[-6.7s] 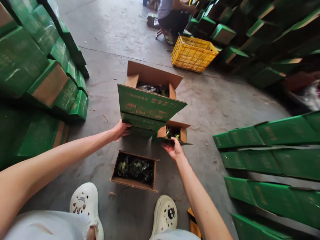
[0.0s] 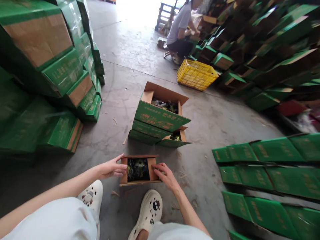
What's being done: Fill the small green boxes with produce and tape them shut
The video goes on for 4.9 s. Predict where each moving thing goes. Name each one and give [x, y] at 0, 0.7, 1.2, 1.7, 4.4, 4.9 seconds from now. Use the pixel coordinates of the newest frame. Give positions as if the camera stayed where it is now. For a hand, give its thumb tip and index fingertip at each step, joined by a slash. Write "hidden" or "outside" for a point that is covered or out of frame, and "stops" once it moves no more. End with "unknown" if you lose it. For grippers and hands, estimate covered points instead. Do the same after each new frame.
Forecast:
small green produce box: [138, 170] [137, 173] [134, 173] [135, 175] [130, 173] [117, 169]
left hand: [127, 167]/[124, 155] [129, 166]/[129, 157] [125, 168]/[131, 160] [130, 187]/[135, 160] [124, 181]/[134, 161] [124, 162]/[128, 163]
right hand: [156, 170]/[152, 167] [147, 188]/[145, 181] [144, 170]/[149, 158] [141, 169]/[143, 163] [138, 173]/[142, 178] [135, 171]/[139, 177]

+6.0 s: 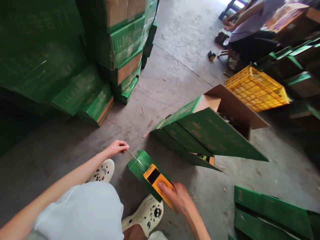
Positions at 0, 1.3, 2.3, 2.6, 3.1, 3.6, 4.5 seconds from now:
small green produce box: [144, 173] [152, 180] [152, 182] [141, 174] [139, 174] [138, 173] [139, 171]
yellow tape dispenser: [161, 187] [161, 188] [172, 209] [157, 198] [167, 217] [168, 216] [163, 202]
left hand: [130, 147]/[128, 149] [141, 186]/[155, 160] [140, 189]/[162, 177] [131, 185]/[151, 170] [135, 187]/[152, 172] [136, 192]/[157, 177] [127, 178]/[151, 168]
right hand: [160, 183]/[166, 194] [159, 189]/[160, 192] [167, 204]/[174, 213] [152, 193]/[157, 198] [165, 214]/[171, 223] [166, 215]/[171, 225] [161, 197]/[167, 201]

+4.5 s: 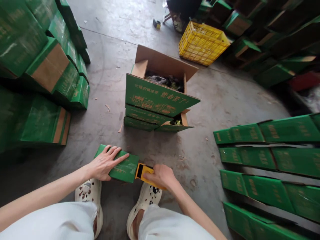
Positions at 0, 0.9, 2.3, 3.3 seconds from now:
small green produce box: [116, 163] [117, 156] [115, 154] [106, 151]
yellow tape dispenser: [150, 176] hidden [129, 163] hidden
left hand: [109, 175]/[127, 154] [122, 157]/[122, 158] [118, 159]/[103, 140] [98, 156]/[96, 136]

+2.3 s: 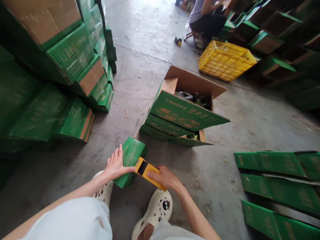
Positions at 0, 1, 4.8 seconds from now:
small green produce box: [130, 161] [122, 156] outside
yellow tape dispenser: [150, 173] hidden [134, 169]
left hand: [132, 166]/[120, 144] [115, 159]/[115, 140] outside

